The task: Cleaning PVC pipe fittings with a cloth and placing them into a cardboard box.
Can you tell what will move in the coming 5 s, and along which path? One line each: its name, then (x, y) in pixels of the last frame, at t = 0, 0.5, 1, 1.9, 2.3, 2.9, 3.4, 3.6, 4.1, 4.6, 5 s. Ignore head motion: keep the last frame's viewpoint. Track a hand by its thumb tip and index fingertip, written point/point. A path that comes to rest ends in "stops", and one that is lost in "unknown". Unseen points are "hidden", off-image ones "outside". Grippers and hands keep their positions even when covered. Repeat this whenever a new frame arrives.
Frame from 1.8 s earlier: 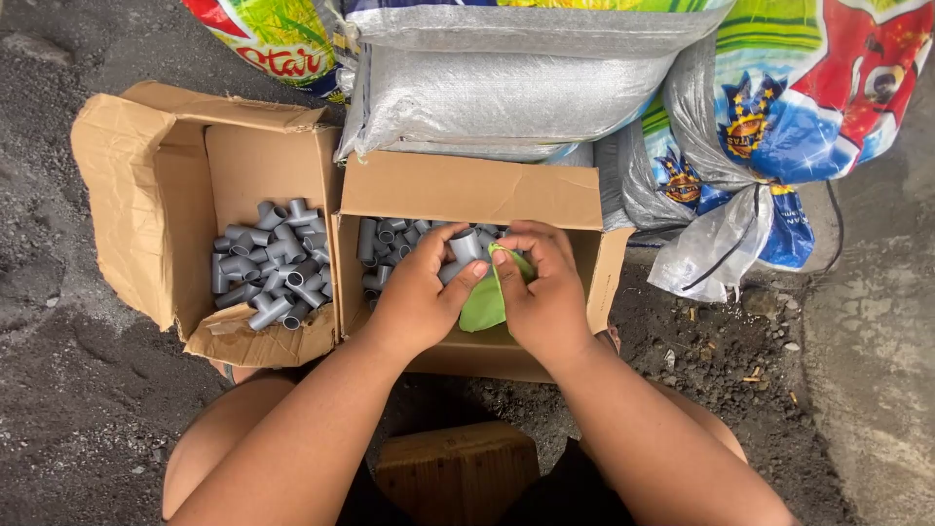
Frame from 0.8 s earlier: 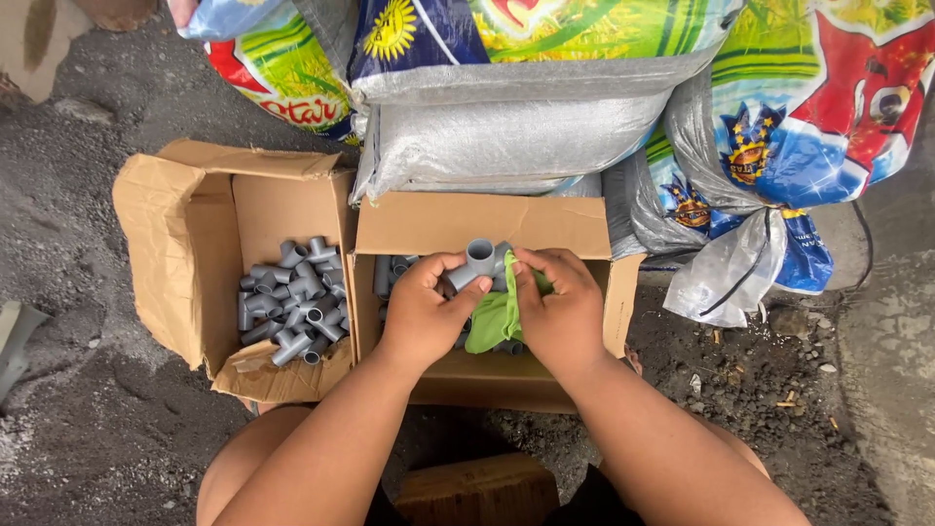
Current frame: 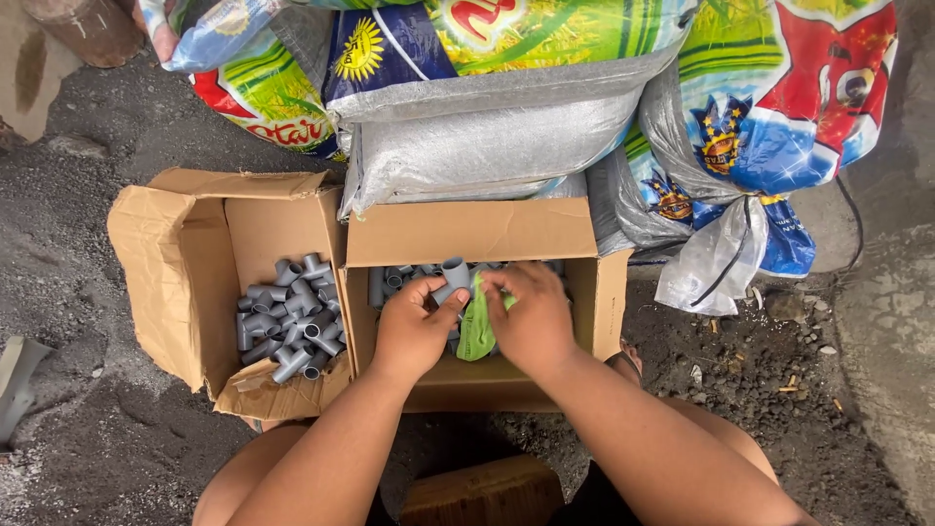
green cloth: (476, 324) (477, 330) (482, 323) (480, 323) (478, 324) (476, 320) (476, 330) (469, 336) (470, 328) (462, 340) (460, 343)
left hand: (459, 294)/(453, 290) (465, 293)/(459, 287) (465, 296)/(456, 287) (462, 291)/(455, 291) (461, 288)/(460, 290) (442, 277)/(462, 311) (437, 276)/(463, 324) (440, 277)/(460, 322) (452, 279)/(455, 316) (470, 293)/(444, 315) (451, 287)/(449, 287)
right hand: (486, 286)/(483, 281) (487, 298)/(477, 290) (506, 281)/(502, 273) (503, 284)/(498, 275) (495, 286)/(494, 278) (496, 288)/(492, 284) (485, 303)/(481, 299) (476, 316)/(473, 312) (494, 289)/(489, 283) (475, 315)/(470, 307) (467, 317)/(462, 309)

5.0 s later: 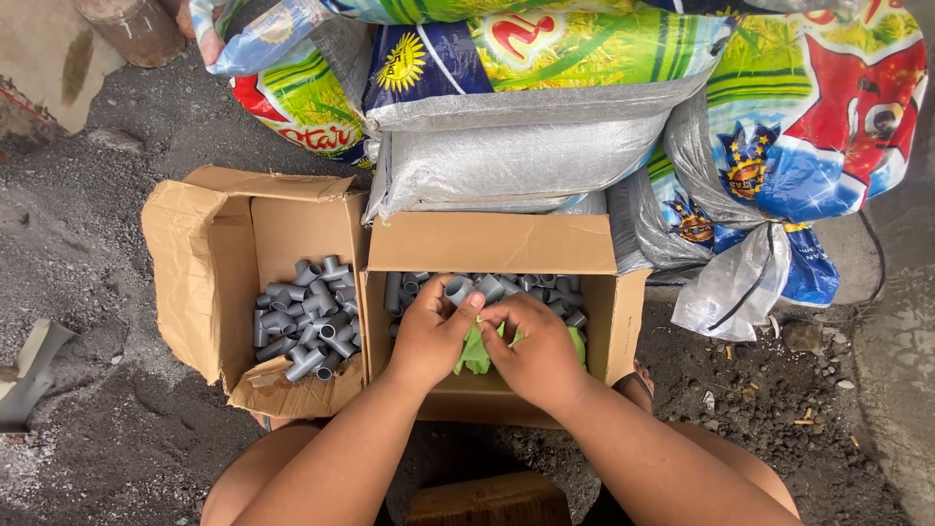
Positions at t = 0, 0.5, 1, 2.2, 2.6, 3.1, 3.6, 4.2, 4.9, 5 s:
gray PVC tee fitting: (466, 292) (477, 298) (488, 294) (490, 301) (487, 301) (486, 304) (475, 314) (468, 319) (475, 316) (488, 303)
green cloth: (478, 349) (485, 343) (488, 341) (491, 344) (488, 342) (495, 340) (485, 356) (485, 349) (491, 350) (496, 343)
left hand: (472, 293)/(469, 294) (474, 296)/(485, 270) (485, 302)/(487, 280) (474, 299)/(485, 288) (475, 302)/(483, 283) (492, 321)/(492, 285) (489, 328)/(482, 298) (485, 332)/(485, 302) (493, 322)/(482, 309) (492, 323)/(481, 310)
right hand: (486, 324)/(482, 316) (500, 315)/(499, 297) (513, 309)/(507, 299) (506, 314)/(498, 297) (509, 315)/(507, 289) (521, 298)/(516, 290) (497, 322)/(485, 310) (494, 318)/(486, 307) (500, 313)/(498, 302) (516, 298)/(512, 290)

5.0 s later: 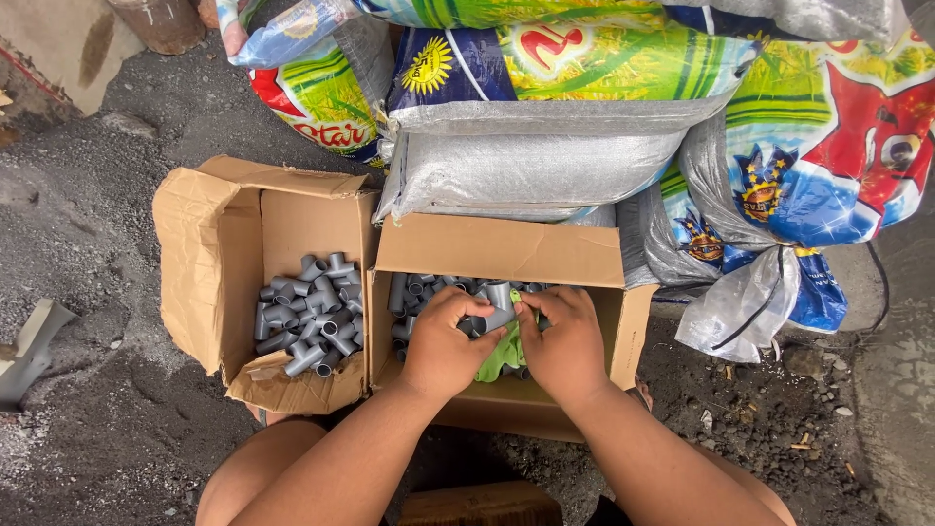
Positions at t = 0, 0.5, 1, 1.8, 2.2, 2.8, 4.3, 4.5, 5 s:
gray PVC tee fitting: (495, 308) (491, 307) (494, 317) (497, 331) (503, 318) (496, 304) (467, 297) (485, 306) (497, 311)
green cloth: (501, 349) (495, 355) (499, 351) (513, 362) (514, 357) (505, 336) (548, 358) (539, 348) (544, 349)
left hand: (498, 329)/(488, 315) (495, 327)/(479, 315) (499, 338)/(490, 319) (503, 354)/(509, 319) (515, 337)/(513, 323) (492, 310)/(496, 294) (469, 298)/(467, 290) (488, 312)/(487, 300) (497, 322)/(500, 303)
right hand: (523, 305)/(520, 297) (507, 318)/(506, 314) (514, 303)/(517, 299) (521, 308)/(504, 310) (531, 295)/(525, 302) (477, 336)/(495, 317) (459, 365)/(488, 300) (482, 328)/(501, 280) (490, 333)/(499, 296)

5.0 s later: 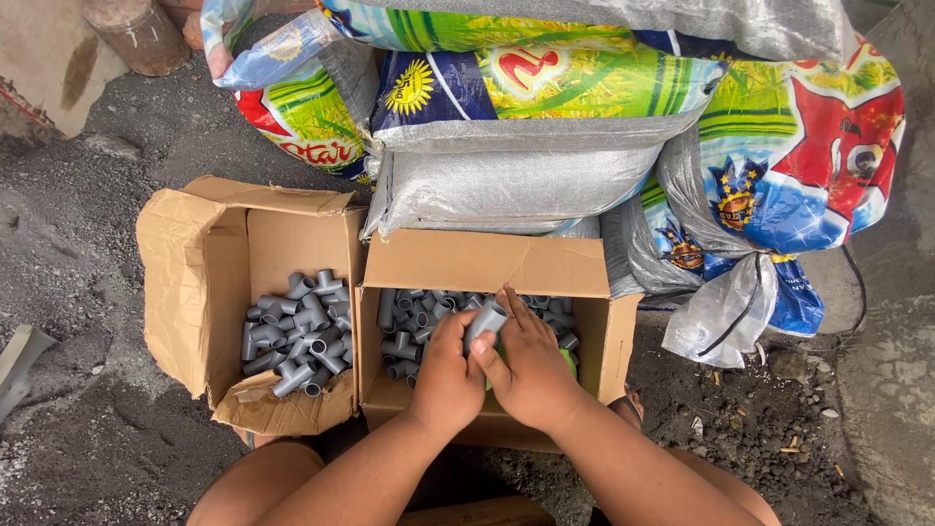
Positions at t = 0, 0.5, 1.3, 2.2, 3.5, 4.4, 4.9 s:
gray PVC tee fitting: (485, 324) (491, 326) (480, 322) (482, 322) (469, 313) (453, 299) (450, 298)
green cloth: (532, 361) (563, 364) (546, 371) (549, 372) (491, 345) (483, 344) (479, 343)
left hand: (485, 335)/(488, 316) (490, 338)/(492, 317) (483, 327)/(479, 320) (482, 328)/(478, 325) (474, 324)/(466, 299) (459, 312)/(451, 292) (460, 311)/(453, 293)
right hand: (478, 346)/(486, 309) (484, 344)/(487, 321) (452, 373)/(507, 313) (448, 380)/(505, 317) (500, 318)/(503, 300) (474, 340)/(465, 307) (456, 370)/(476, 294)

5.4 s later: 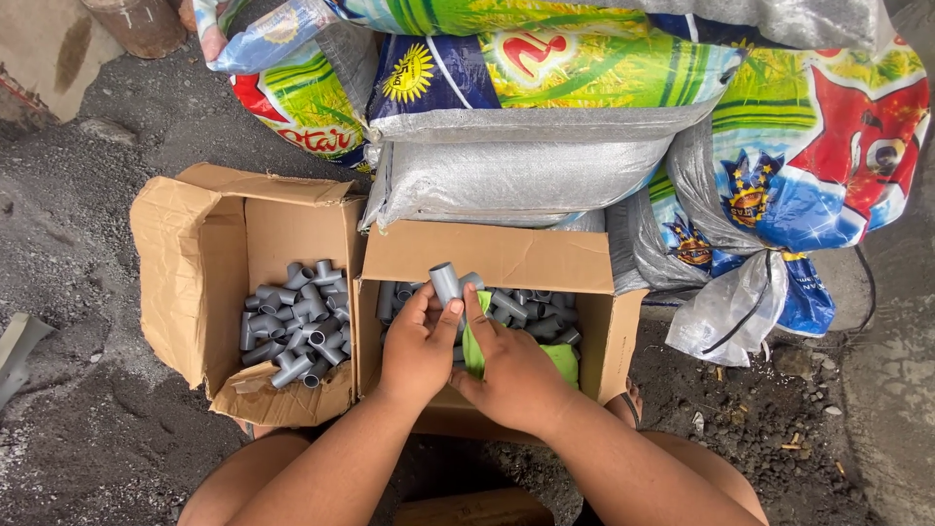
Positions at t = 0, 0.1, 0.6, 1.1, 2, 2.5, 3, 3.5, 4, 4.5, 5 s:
gray PVC tee fitting: (449, 288) (459, 295) (459, 295) (459, 297) (470, 314) (471, 313) (465, 311) (449, 299) (453, 307) (444, 310) (442, 307)
green cloth: (484, 346) (485, 338) (486, 332) (482, 321) (487, 342) (486, 342) (484, 352) (475, 348) (476, 340) (467, 351) (469, 344)
left hand: (455, 303)/(447, 281) (467, 311)/(459, 289) (466, 306)/(452, 286) (467, 315)/(463, 289) (474, 333)/(472, 303) (475, 329)/(473, 302) (470, 327)/(467, 305) (456, 314)/(456, 294) (459, 323)/(458, 297) (448, 324)/(448, 299) (449, 323)/(446, 296)
right hand: (454, 382)/(474, 288) (461, 368)/(482, 275) (504, 317)/(501, 271) (468, 346)/(481, 287) (465, 362)/(491, 285) (464, 364)/(491, 287) (456, 375)/(485, 299) (446, 373)/(475, 294) (460, 355)/(482, 278) (439, 376)/(465, 295) (441, 371)/(468, 290)

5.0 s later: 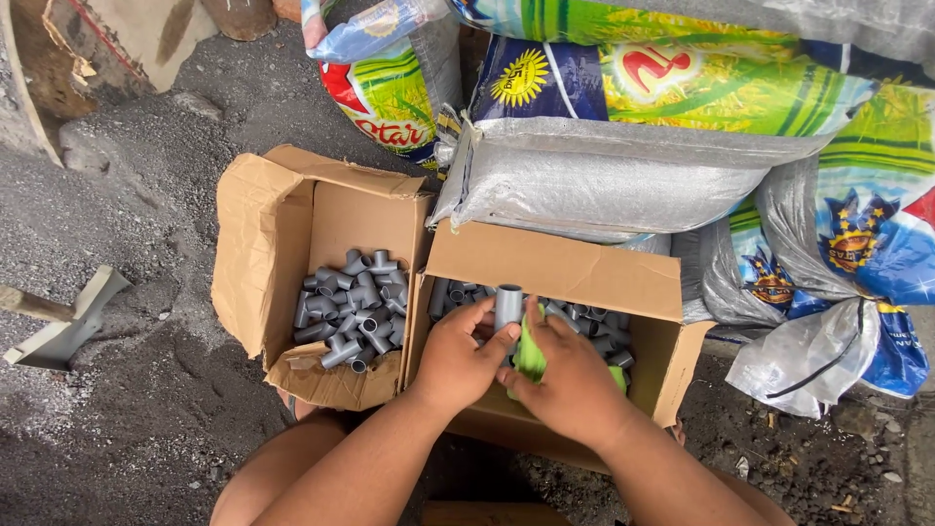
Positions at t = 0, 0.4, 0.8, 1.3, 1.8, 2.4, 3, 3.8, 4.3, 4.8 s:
gray PVC tee fitting: (508, 311) (511, 311) (517, 310) (524, 302) (532, 303) (530, 298) (542, 306) (546, 314) (539, 329) (533, 316)
green cloth: (530, 352) (530, 356) (537, 360) (531, 357) (545, 350) (545, 355) (548, 356) (541, 358) (555, 361) (538, 364)
left hand: (515, 328)/(512, 301) (514, 328)/(511, 300) (523, 326)/(522, 303) (532, 317)/(515, 290) (546, 312)/(529, 294) (541, 312)/(522, 288) (547, 322)/(541, 294) (546, 327)/(545, 296) (554, 343)/(543, 302) (537, 336)/(537, 293)
right hand: (499, 376)/(534, 297) (504, 375)/(533, 301) (514, 367)/(545, 297) (545, 339)/(548, 299) (529, 389)/(563, 288) (544, 375)/(557, 291) (570, 329)/(569, 303) (559, 334)/(553, 319) (575, 325)/(567, 318) (558, 336)/(551, 327)

